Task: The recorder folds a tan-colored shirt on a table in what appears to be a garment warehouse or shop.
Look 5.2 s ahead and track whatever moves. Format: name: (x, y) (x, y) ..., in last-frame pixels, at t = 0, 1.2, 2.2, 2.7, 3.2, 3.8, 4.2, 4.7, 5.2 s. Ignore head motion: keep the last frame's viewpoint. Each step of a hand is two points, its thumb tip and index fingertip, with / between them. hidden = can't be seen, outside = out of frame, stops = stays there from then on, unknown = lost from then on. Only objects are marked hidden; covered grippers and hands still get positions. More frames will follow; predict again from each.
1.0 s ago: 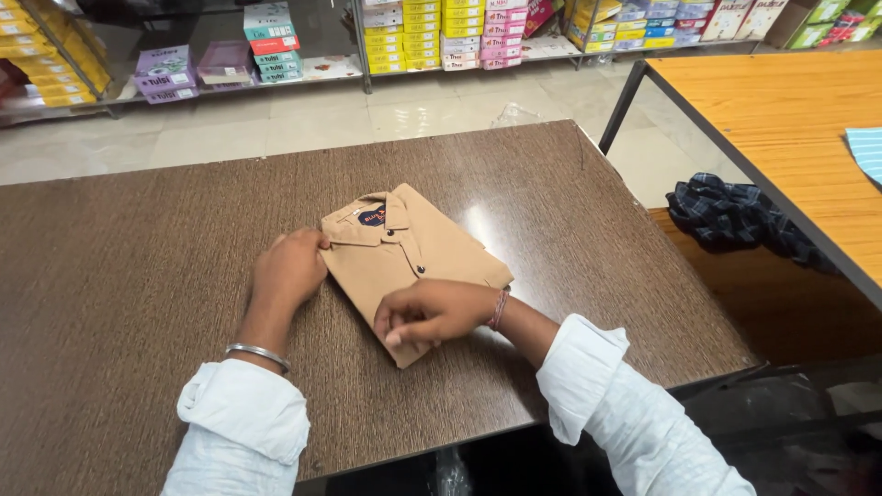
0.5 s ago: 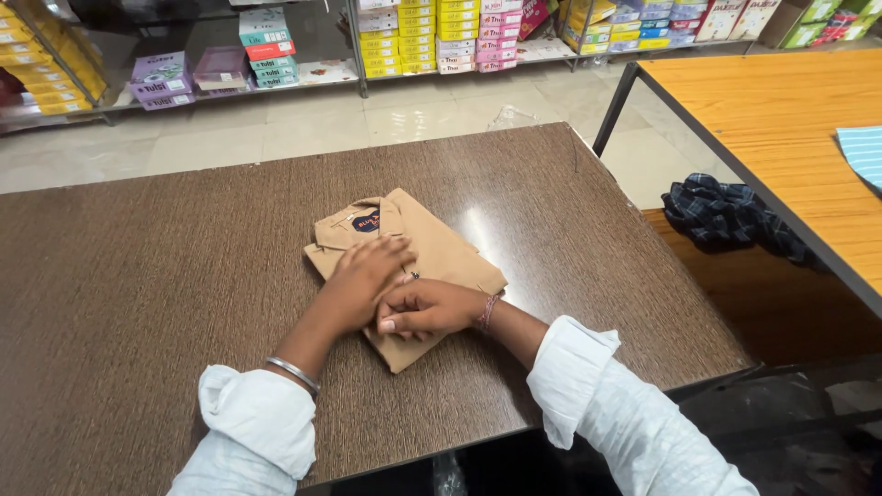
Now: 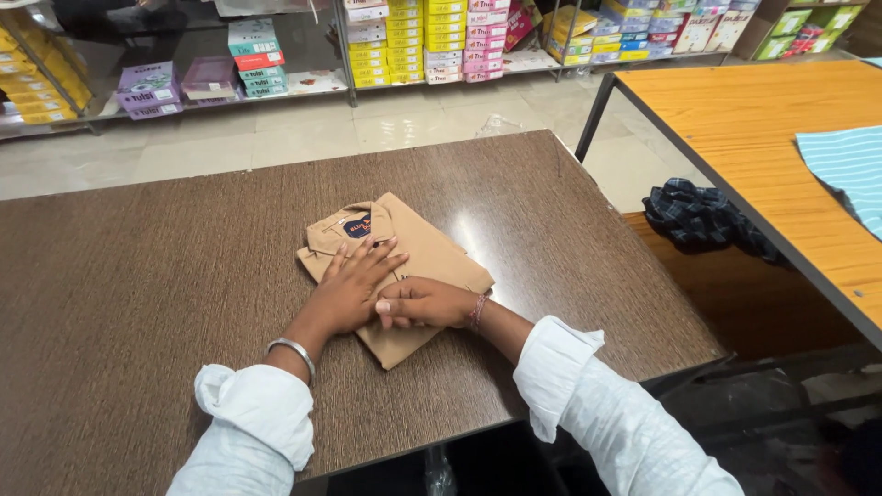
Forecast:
left hand: (396, 294)/(408, 256) (410, 285)/(410, 246) (486, 432)/(492, 405) (489, 468)/(470, 433) (488, 468)/(474, 444) (468, 448)/(464, 435) (466, 452)/(466, 437) (459, 446)/(453, 429) (465, 453)/(463, 436)
right hand: (379, 306)/(390, 330) (432, 326)/(451, 359) (537, 362)/(544, 389) (548, 369)/(561, 399) (564, 353)/(561, 386) (543, 373)/(545, 404) (551, 374)/(544, 402) (541, 363)/(539, 395) (520, 364)/(535, 394)

